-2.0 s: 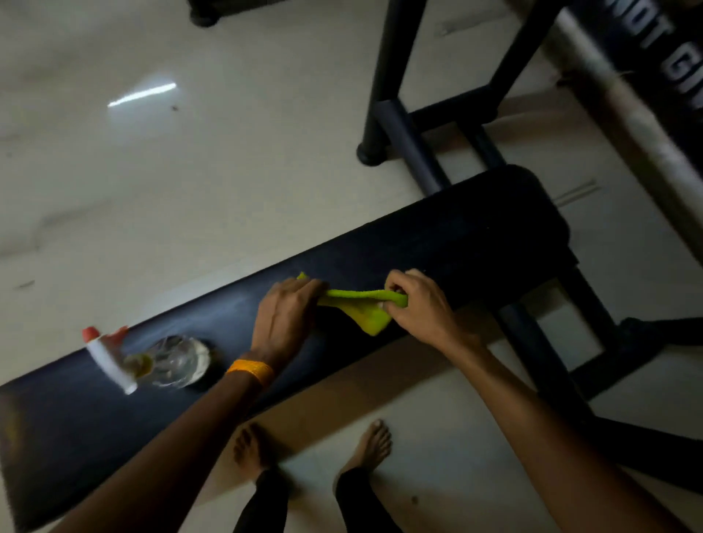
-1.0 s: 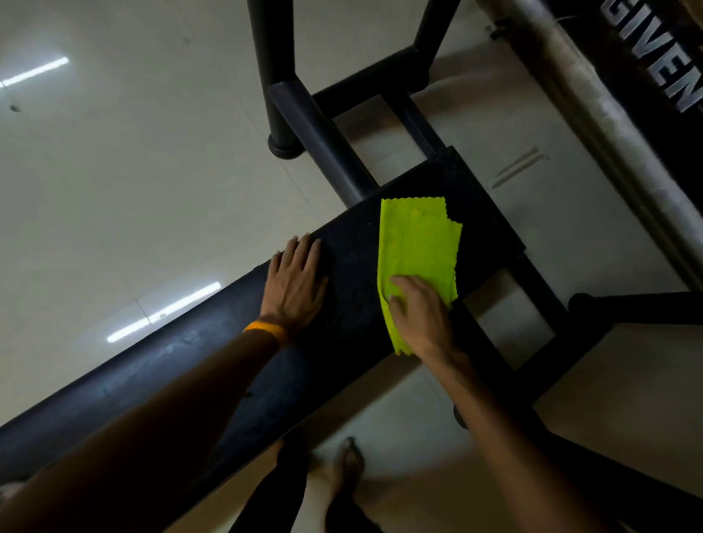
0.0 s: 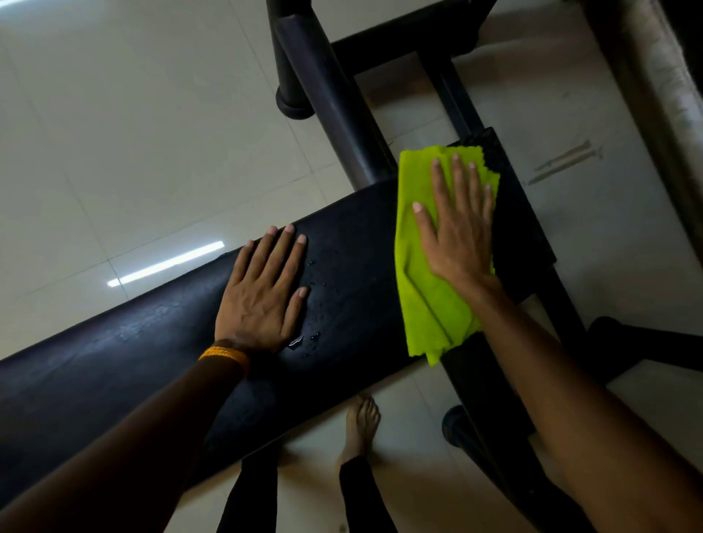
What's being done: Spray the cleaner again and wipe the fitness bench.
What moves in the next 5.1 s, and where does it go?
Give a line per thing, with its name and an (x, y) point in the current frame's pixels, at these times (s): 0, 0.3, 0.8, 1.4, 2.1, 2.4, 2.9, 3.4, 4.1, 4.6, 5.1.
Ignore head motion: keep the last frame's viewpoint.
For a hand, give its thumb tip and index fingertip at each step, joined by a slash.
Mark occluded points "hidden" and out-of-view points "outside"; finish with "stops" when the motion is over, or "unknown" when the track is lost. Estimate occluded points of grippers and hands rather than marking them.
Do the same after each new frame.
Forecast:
lime green cloth: (444, 247) (399, 276) (424, 267) (457, 263) (482, 245) (467, 242) (468, 258) (419, 277) (371, 275) (384, 284) (348, 329)
left hand: (303, 283)/(294, 235) (302, 284)/(295, 237) (302, 284)/(295, 237) (373, 266)/(362, 224) (389, 266)/(381, 219) (389, 266)/(380, 219) (389, 265)/(381, 221) (262, 317)/(222, 279) stops
right hand: (420, 202)/(444, 163) (373, 257)/(380, 209) (404, 226)/(427, 179) (409, 244)/(440, 202) (464, 203)/(471, 168) (428, 220)/(422, 179) (445, 223)/(470, 189) (377, 244)/(399, 206) (324, 250)/(318, 210) (341, 253)/(353, 210) (309, 337)/(319, 291)

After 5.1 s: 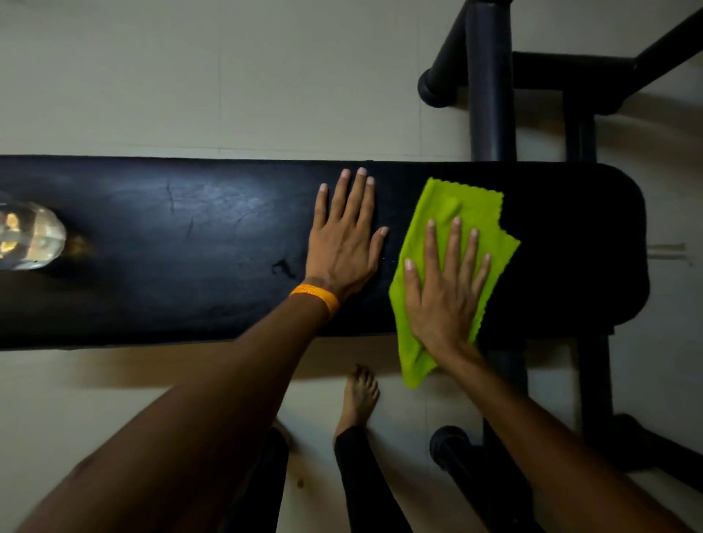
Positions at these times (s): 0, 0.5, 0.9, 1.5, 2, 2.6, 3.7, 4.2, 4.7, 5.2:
lime green cloth: (450, 269) (387, 258) (353, 250) (341, 237) (406, 256) (324, 266) (236, 234) (255, 257) (313, 257) (299, 240)
left hand: (382, 224)/(364, 181) (244, 248)/(215, 205) (246, 248)/(219, 202) (246, 248)/(224, 202) (245, 248)/(225, 202) (246, 247)/(226, 205) (139, 309)/(114, 265) (135, 307)/(119, 265) (214, 299)/(193, 254) (214, 301)/(191, 257)
right hand: (412, 261)/(438, 227) (348, 260)/(357, 217) (312, 232)/(318, 188) (298, 214)/(288, 174) (374, 239)/(400, 203) (288, 273)/(293, 227) (184, 196)/(204, 156) (223, 227)/(238, 184) (273, 239)/(315, 200) (272, 265)/(277, 224)

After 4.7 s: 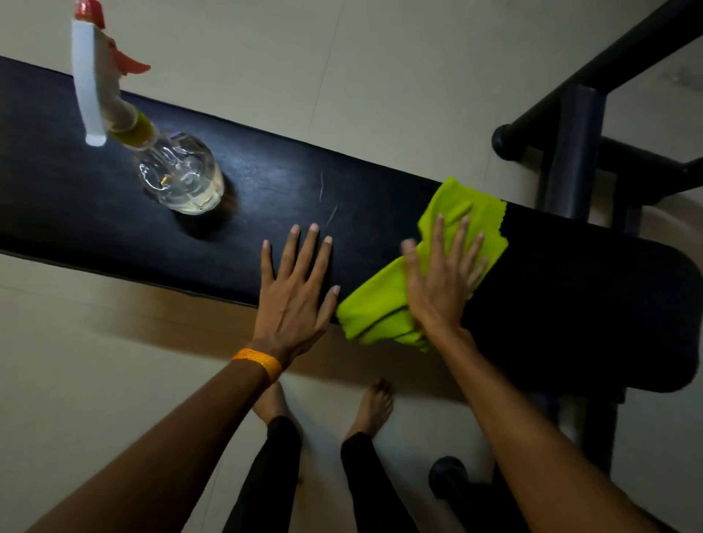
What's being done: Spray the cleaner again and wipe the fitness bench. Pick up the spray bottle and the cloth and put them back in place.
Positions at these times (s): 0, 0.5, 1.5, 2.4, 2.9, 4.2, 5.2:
lime green cloth: (431, 267) (417, 249) (276, 229) (295, 222) (310, 238) hidden hidden
left hand: (333, 283)/(322, 238) (332, 284)/(321, 240) (190, 298)/(194, 255) (183, 267)/(178, 238) (179, 143)/(136, 85) unknown
right hand: (407, 243)/(439, 218) (389, 265)/(400, 230) (253, 258)/(248, 219) (288, 235)/(281, 188) (324, 249)/(320, 219) unknown

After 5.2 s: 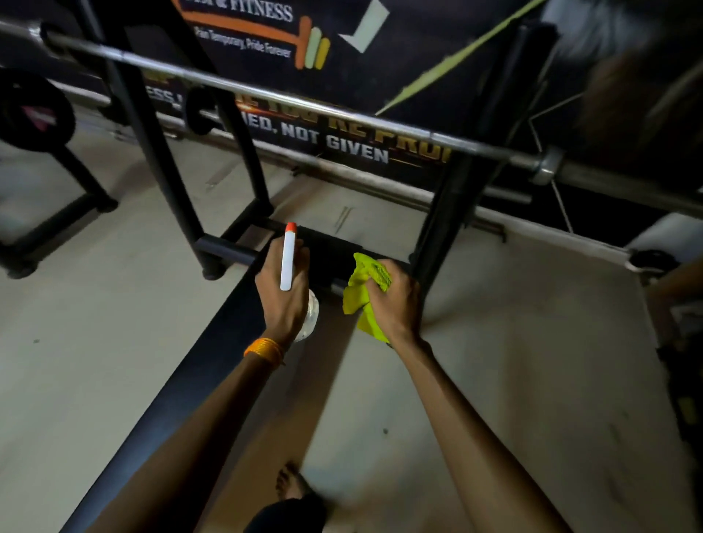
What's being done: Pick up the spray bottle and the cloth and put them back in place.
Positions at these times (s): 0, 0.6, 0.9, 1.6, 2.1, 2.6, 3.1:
lime green cloth: (368, 293) (439, 501) outside outside outside outside outside
clear spray bottle with white and red trigger: (294, 288) (356, 457) outside outside outside outside outside
left hand: (305, 251)/(306, 244) (379, 439)/(380, 426) outside outside outside outside outside
right hand: (369, 280)/(371, 270) (450, 484)/(454, 464) outside outside outside outside outside

